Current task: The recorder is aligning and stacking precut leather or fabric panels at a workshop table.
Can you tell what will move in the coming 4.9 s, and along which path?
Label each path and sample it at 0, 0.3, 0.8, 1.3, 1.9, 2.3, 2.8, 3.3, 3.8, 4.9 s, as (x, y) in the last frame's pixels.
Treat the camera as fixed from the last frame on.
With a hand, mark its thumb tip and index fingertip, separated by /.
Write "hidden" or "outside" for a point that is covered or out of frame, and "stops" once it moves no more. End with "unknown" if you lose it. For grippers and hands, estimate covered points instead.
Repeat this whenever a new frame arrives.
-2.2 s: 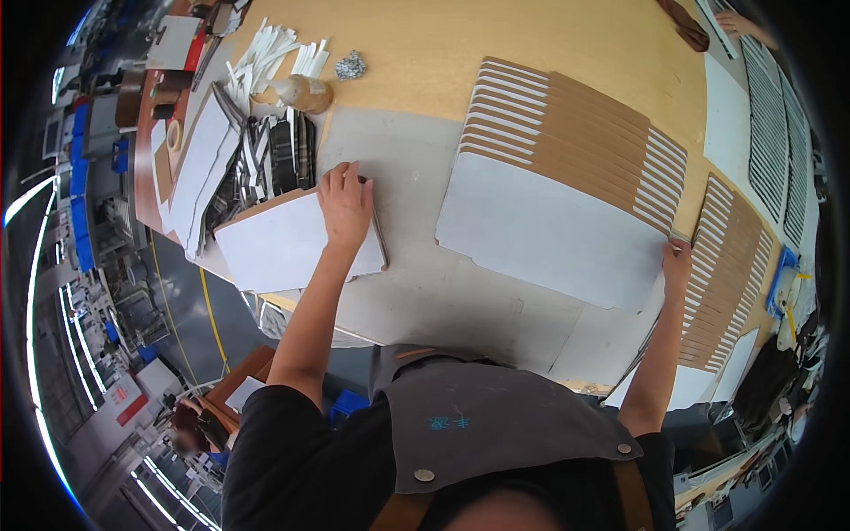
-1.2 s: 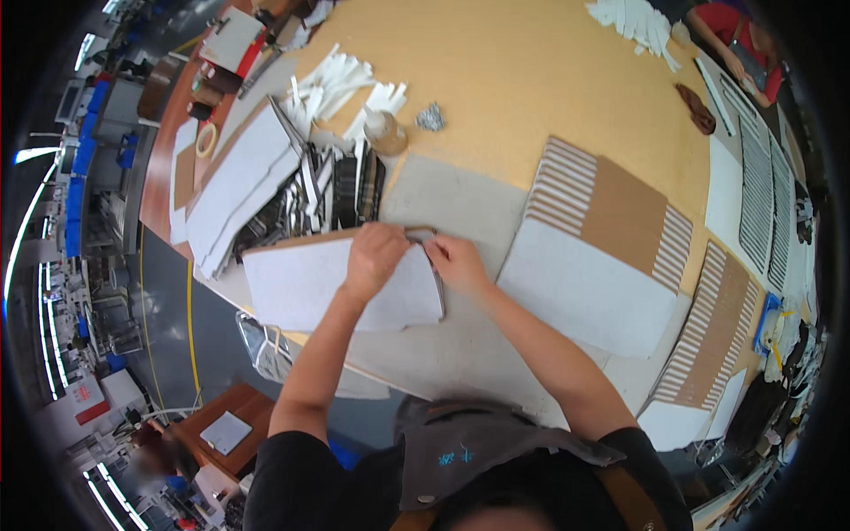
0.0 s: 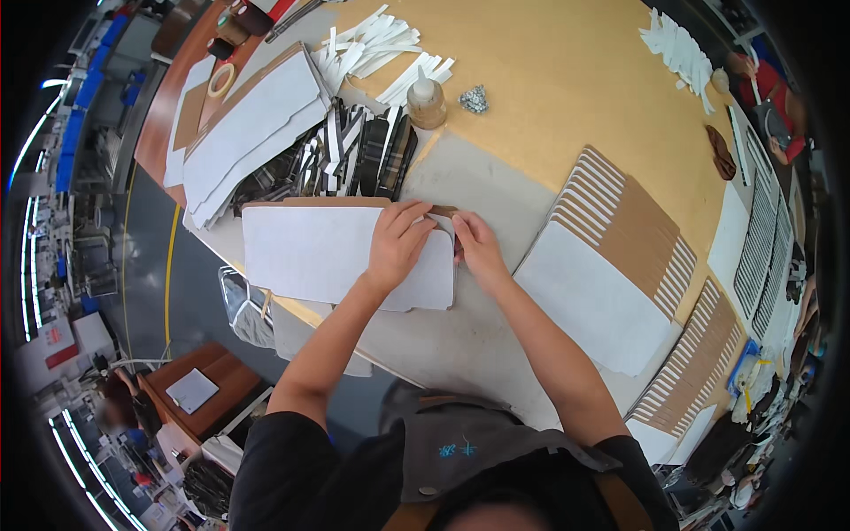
white-backed brown leather panel: (343, 252) (339, 260) (465, 278) (593, 318) (593, 319) (592, 318) (589, 319) (591, 317) (573, 310) (597, 308)
left hand: (427, 230)/(433, 219) (417, 239)/(418, 225) (340, 241)/(334, 235) (528, 247)/(513, 253) (526, 243)/(506, 245) (523, 240)/(505, 242) (521, 240)/(500, 241) (528, 243)/(506, 243) (509, 230)/(503, 220) (402, 225)/(407, 214)
right hand: (450, 222)/(442, 233) (437, 249)/(438, 238) (577, 275)/(570, 279) (653, 340)/(647, 343) (649, 334)/(648, 340) (648, 333)/(647, 342) (647, 335)/(646, 341) (648, 337)/(647, 343) (648, 333)/(658, 328) (431, 247)/(446, 257)

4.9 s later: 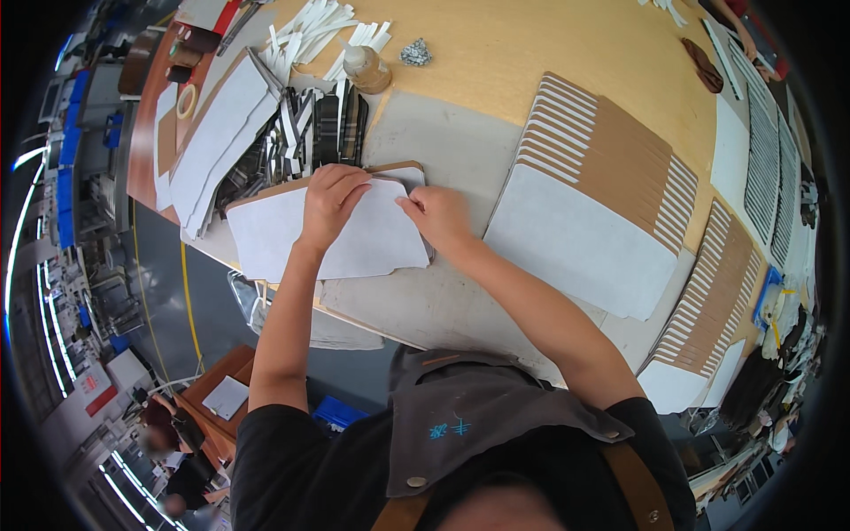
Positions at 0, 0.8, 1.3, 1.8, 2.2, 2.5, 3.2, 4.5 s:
white-backed brown leather panel: (321, 231) (346, 237) (346, 238) (348, 232) (365, 247) (478, 264) (577, 257) (578, 258)
left hand: (366, 189)/(366, 177) (412, 217)/(417, 191) (422, 204)/(421, 198) (423, 209)/(435, 191) (352, 214)/(357, 189) (353, 222)/(352, 211) (494, 185)/(474, 192) (499, 185)/(479, 186)
right hand: (400, 204)/(418, 212) (455, 214)/(456, 197) (454, 217)/(459, 214) (450, 218)/(465, 210) (458, 238)/(461, 232) (585, 271)/(585, 268) (656, 267)/(653, 276) (660, 269)/(659, 275)

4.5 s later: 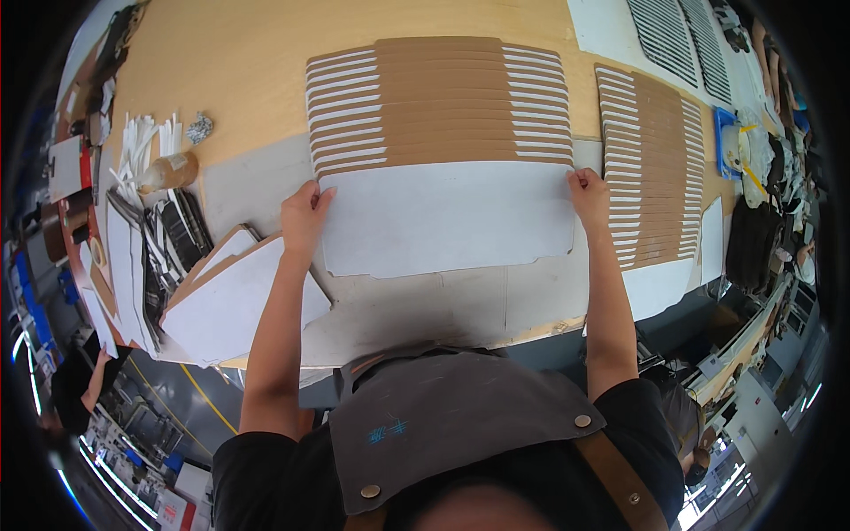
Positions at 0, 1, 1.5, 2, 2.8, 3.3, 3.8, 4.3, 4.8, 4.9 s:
white-backed brown leather panel: (239, 303) (239, 303) (239, 303) (239, 303) (239, 303) (239, 303) (246, 301) (265, 314) (448, 231) (451, 226)
left hand: (332, 191)/(315, 203) (304, 213)/(295, 205) (333, 196)/(323, 201) (335, 192)/(326, 196) (332, 197)/(323, 199) (324, 250)/(320, 239) (278, 251)/(276, 245) (196, 321)/(191, 311) (331, 207)/(329, 208) (340, 197)/(335, 199)
right hand: (569, 172)/(572, 178) (571, 169)/(575, 174) (572, 168)/(576, 172) (576, 167)/(579, 171) (578, 169)/(583, 167) (328, 294)/(324, 252) (303, 271)/(305, 224) (307, 297)/(307, 283) (563, 202)/(559, 200) (561, 200)/(559, 203)

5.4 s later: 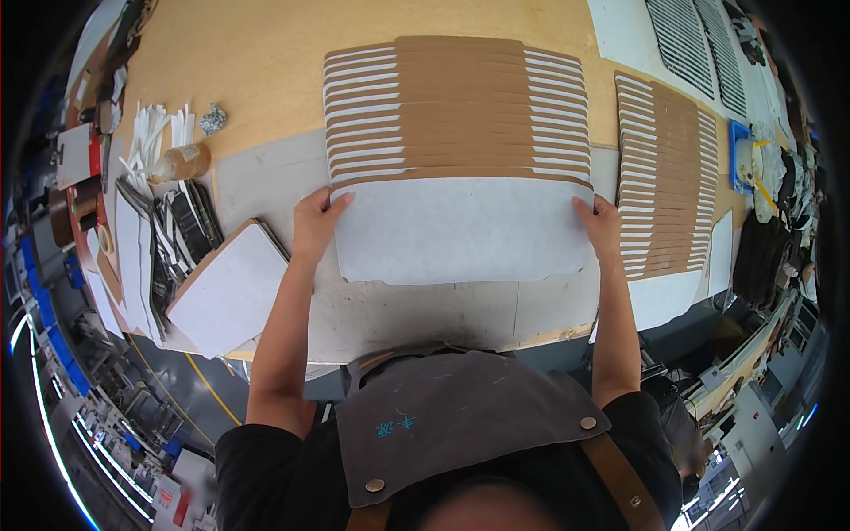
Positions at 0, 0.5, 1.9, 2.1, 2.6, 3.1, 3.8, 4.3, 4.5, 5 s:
white-backed brown leather panel: (465, 227) (465, 226) (463, 223) (471, 217) (435, 237) (435, 237) (435, 237) hidden hidden hidden
white-backed brown leather panel: (231, 291) (231, 291) (231, 291) (231, 291) (216, 311) (210, 315) (263, 307) (464, 235) stops
left hand: (350, 198)/(337, 210) (350, 195)/(341, 200) (346, 196)/(335, 200) (282, 207)/(271, 197) (255, 225)/(252, 220) (248, 233)/(244, 236) (196, 316)/(191, 308) (357, 200)/(349, 192) (346, 202)/(338, 205) (338, 208)/(335, 217)
right hand: (575, 199)/(584, 215) (578, 197)/(589, 211) (582, 190)/(586, 199) (587, 188)/(591, 197) (431, 180)/(431, 177) (281, 241)/(276, 224) (330, 256)/(335, 258) (586, 215)/(583, 223) (580, 207)/(579, 212) (580, 201)/(583, 206)

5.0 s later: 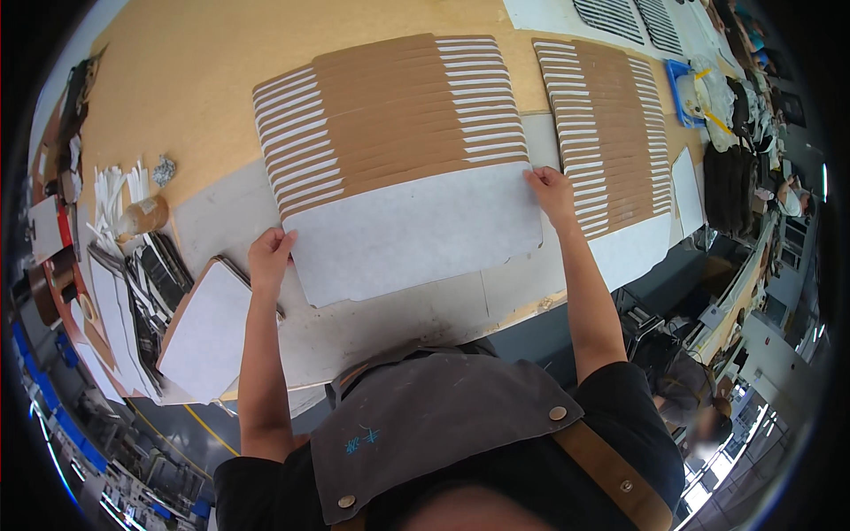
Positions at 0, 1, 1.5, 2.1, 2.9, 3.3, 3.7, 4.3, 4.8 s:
white-backed brown leather panel: (417, 230) (418, 230) (417, 232) (420, 231) (410, 232) (402, 234) (385, 234) stops
white-backed brown leather panel: (210, 332) (210, 332) (210, 332) (210, 332) (210, 332) (210, 332) (201, 347) (196, 352) (207, 363)
left hand: (293, 233)/(292, 242) (301, 230)/(299, 240) (297, 233)/(293, 242) (294, 232)/(290, 244) (299, 231)/(289, 244) (296, 231)/(287, 242) (229, 269)/(214, 257) (218, 264)/(211, 258) (184, 349)/(177, 338)
right hand: (527, 173)/(531, 177) (534, 174)/(537, 178) (532, 174)/(535, 178) (529, 172)/(532, 177) (521, 185)/(518, 158) (515, 188)/(506, 162) (529, 181)/(519, 155) (304, 254)/(280, 239) (231, 330)/(236, 325)

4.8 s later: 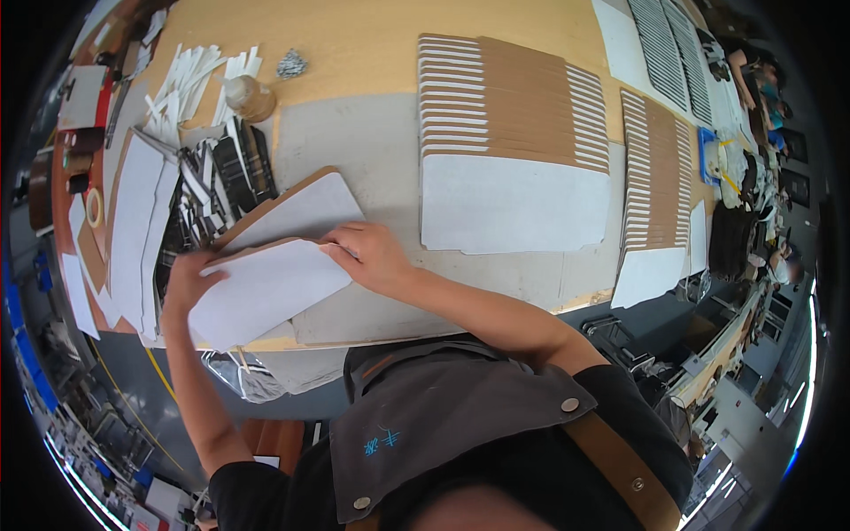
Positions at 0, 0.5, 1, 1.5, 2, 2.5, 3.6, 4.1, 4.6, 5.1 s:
white-backed brown leather panel: (266, 289) (489, 249) (518, 218) stops
left hand: (219, 275)/(214, 260) (387, 218)/(376, 214) (413, 193)/(405, 200) (408, 190)/(400, 199) (410, 187)/(401, 197) (412, 186)/(403, 194) (478, 164)/(479, 159) (516, 205)/(517, 168) (479, 207)/(476, 169) unknown
right hand: (327, 250)/(330, 247) (583, 215)/(579, 218) (595, 196)/(595, 205) (591, 201)/(593, 209) (591, 202)/(593, 209) (592, 200)/(592, 205) (560, 171)/(565, 171) (532, 190)/(539, 159) (562, 190)/(573, 166) (561, 170)/(565, 167)

